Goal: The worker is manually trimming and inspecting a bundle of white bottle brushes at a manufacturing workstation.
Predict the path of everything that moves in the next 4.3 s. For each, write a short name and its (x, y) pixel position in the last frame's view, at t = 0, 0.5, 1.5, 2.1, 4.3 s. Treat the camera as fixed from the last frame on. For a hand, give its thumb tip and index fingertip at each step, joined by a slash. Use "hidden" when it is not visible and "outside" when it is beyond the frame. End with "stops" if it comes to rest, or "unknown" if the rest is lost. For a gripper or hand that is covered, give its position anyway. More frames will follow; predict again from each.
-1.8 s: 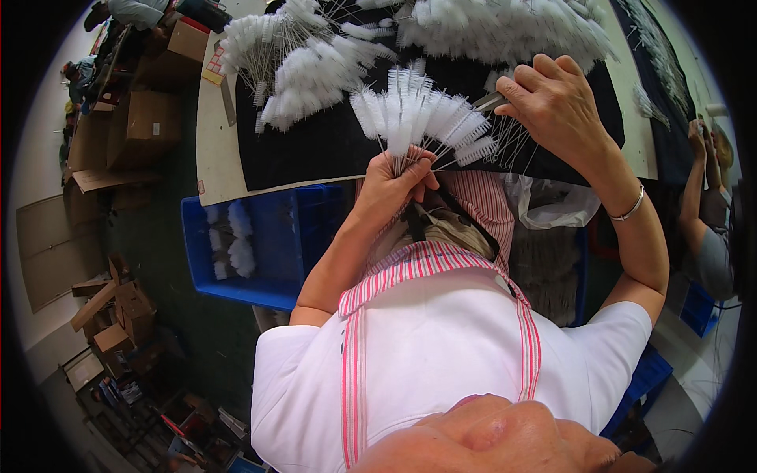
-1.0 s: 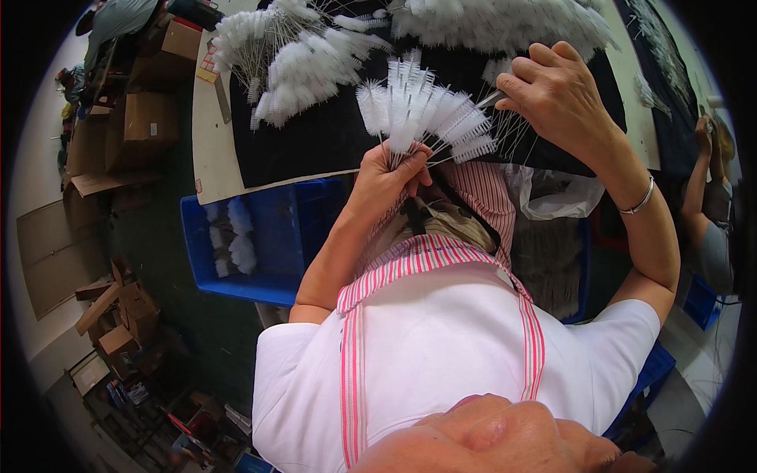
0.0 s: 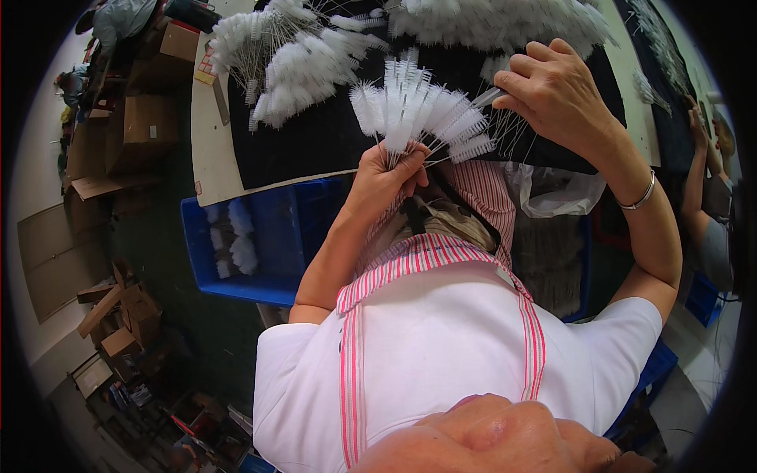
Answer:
bundle of white bottle brushes: (410, 118) (411, 118) (411, 98) (429, 95) (351, 104)
small metal thread snips: (491, 96) (494, 92) (488, 129) (497, 127) (467, 124)
left hand: (421, 152)/(428, 152) (420, 151)/(427, 151) (433, 123)/(438, 135) (449, 131)/(451, 147) (428, 119)/(411, 116)
right hand: (499, 99)/(512, 86) (504, 96)/(515, 76) (457, 124)/(453, 126) (467, 121)/(459, 125) (476, 126)/(470, 124)

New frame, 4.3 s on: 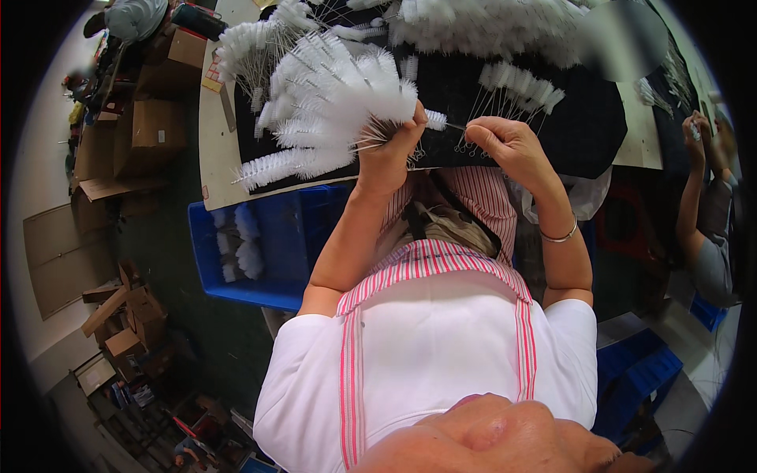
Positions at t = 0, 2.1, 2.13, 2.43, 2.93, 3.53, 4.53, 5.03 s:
bundle of white bottle brushes: (349, 110) (445, 104) (444, 104) (457, 101) (437, 102) (435, 96) (374, 135) (387, 90)
small metal thread snips: (464, 128) (505, 147) (505, 147) (519, 136) (529, 139) (526, 134) (554, 158) (537, 118)
small bunch of white bottle brushes: hidden hidden hidden hidden (515, 96) (518, 98) (560, 146) (541, 102)
left hand: (424, 124)/(407, 120) (473, 144)/(470, 141) (472, 142)/(469, 139) (478, 138)/(479, 137) (478, 133)/(480, 128) (474, 128)/(472, 132) (417, 127)/(435, 135) (409, 120)/(428, 114)
right hand: (472, 130)/(468, 128) (490, 136)/(489, 126) (490, 135)/(488, 124) (490, 126)/(483, 127) (497, 121)/(492, 123) (494, 122)/(489, 121) (535, 141)/(527, 153) (521, 117)/(538, 132)

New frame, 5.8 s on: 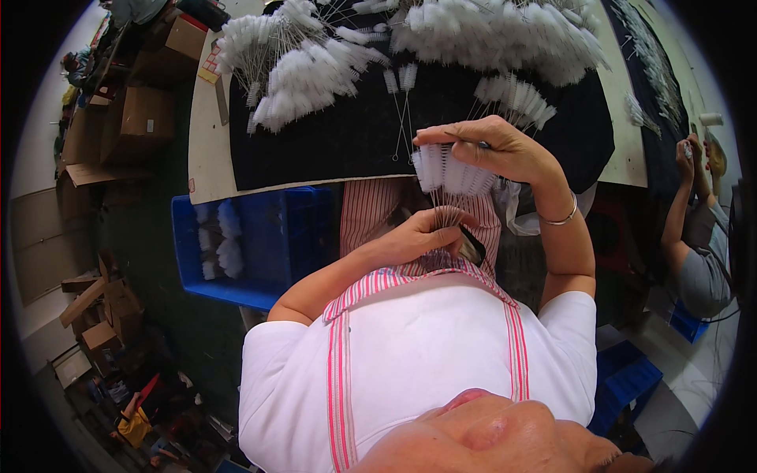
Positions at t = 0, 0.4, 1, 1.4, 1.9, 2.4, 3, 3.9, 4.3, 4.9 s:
bundle of white bottle brushes: (452, 180) (444, 159) (425, 121) (423, 127) (422, 131) (419, 131) (422, 136) (427, 152) (427, 152) (419, 138)
small metal thread snips: (475, 147) (555, 95) (506, 115) (508, 114) (501, 124) (499, 127) (507, 117) (494, 125) (492, 128) (495, 112)
left hand: (461, 229)/(475, 221) (445, 196)/(458, 182) (436, 156)/(441, 158) (432, 162)/(433, 165) (427, 169)/(426, 169) (424, 171)/(426, 170) (426, 169)/(427, 173) (412, 178)/(416, 160) (409, 180)/(414, 162) (418, 164)/(426, 161)
right hand: (451, 149)/(425, 138) (552, 78)/(507, 63) (521, 122)/(511, 105) (516, 122)/(525, 101) (510, 130)/(520, 112) (508, 133)/(518, 116) (513, 125)/(522, 107) (502, 128)/(513, 116) (501, 130)/(513, 120) (504, 122)/(513, 105)

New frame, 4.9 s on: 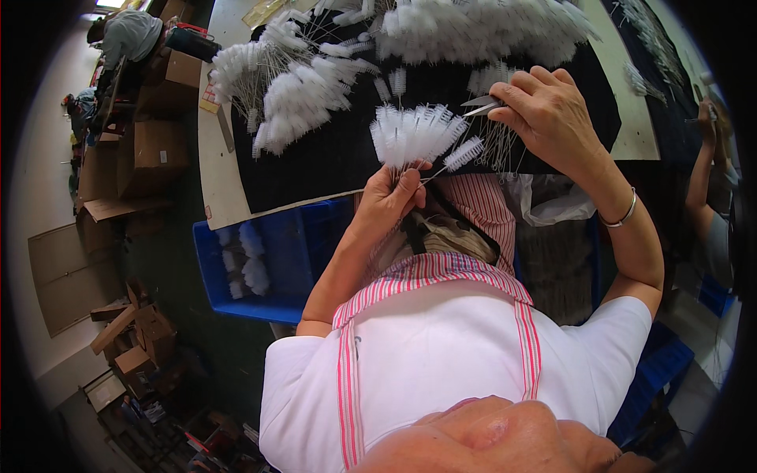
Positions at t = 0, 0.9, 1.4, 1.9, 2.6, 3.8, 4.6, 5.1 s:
bundle of white bottle brushes: (414, 143) (435, 150) (436, 154) (438, 157) (450, 157) (452, 164) (450, 159) (430, 120)
small metal thread snips: (483, 105) (475, 111) (473, 114) (473, 118) (482, 105) (469, 122) (470, 122) hidden
left hand: (416, 169)/(425, 165) (426, 174)/(437, 180) (426, 174)/(439, 185) (426, 175)/(439, 187) (439, 173)/(451, 190) (440, 183)/(448, 194) (433, 182)/(436, 190) (416, 138)/(451, 143)
right hand: (493, 115)/(500, 95) (491, 116)/(494, 97) (492, 118)/(493, 102) (489, 123)/(498, 108) (498, 113)/(502, 93) (484, 124)/(492, 110) (483, 122)/(492, 110) (508, 88)/(506, 67)

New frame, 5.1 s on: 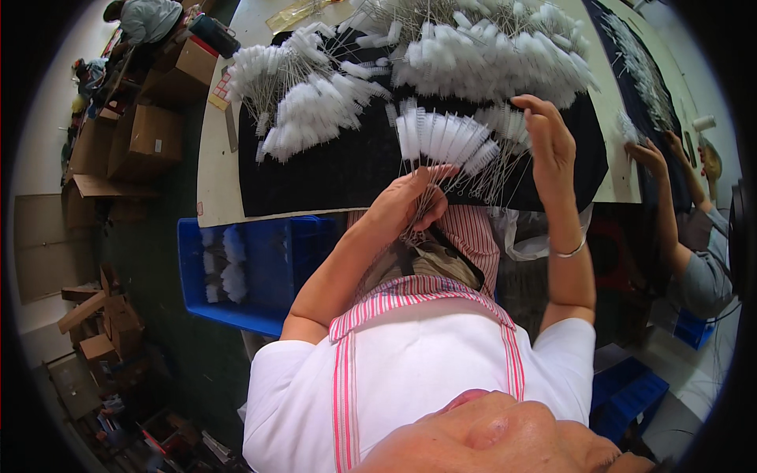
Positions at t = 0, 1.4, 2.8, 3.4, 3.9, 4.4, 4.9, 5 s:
bundle of white bottle brushes: (440, 149) (476, 205) (476, 239) (451, 161) (480, 165) (490, 176) (459, 138) (458, 138)
small metal thread snips: hidden (488, 141) (487, 173) (545, 148) (518, 165) (554, 153) (511, 175) (501, 180)
left hand: (426, 164)/(455, 172) (444, 197)/(469, 251) (443, 230)/(448, 287) (458, 203)/(468, 196) (463, 209)/(462, 188) (467, 220)/(472, 216) (455, 183)/(443, 184) (455, 183)/(442, 185)
right hand: (518, 129)/(518, 110) (497, 150)/(500, 125) (500, 175)/(500, 156) (535, 140)/(521, 130) (482, 163)/(492, 136) (536, 139)/(524, 123) (498, 162)/(492, 156) (482, 166)/(479, 160)

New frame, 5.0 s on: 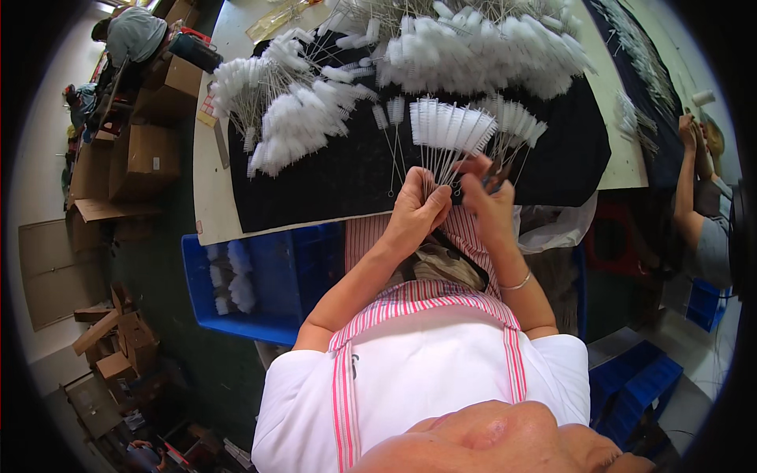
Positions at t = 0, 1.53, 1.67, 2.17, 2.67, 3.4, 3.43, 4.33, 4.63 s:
bundle of white bottle brushes: (448, 138) (426, 153) (426, 152) (426, 153) (422, 140) (498, 174) (508, 171) (513, 132) (513, 132)
small metal thread snips: (497, 180) (496, 122) (495, 124) (495, 128) (500, 164) hidden hidden (520, 175) (530, 178)
pair of white bottle brushes: (392, 129) (392, 129) (392, 129) (392, 129) (392, 129) (392, 129) (392, 129) (392, 127) (410, 130)
left hand: (449, 187)/(435, 189) (426, 192)/(417, 194) (425, 192)/(416, 194) (423, 193)/(415, 196) (414, 173)/(435, 180) (481, 230)/(486, 204) (488, 230)/(491, 200) (404, 154)/(382, 152) (392, 161)/(389, 164)
right hand: (476, 167)/(473, 159) (505, 129)/(513, 109) (505, 130)/(515, 112) (504, 135)/(515, 120) (471, 159)/(474, 142) (472, 187)/(495, 170) (484, 180)/(506, 166) (502, 163)/(523, 150) (515, 166)/(527, 158)

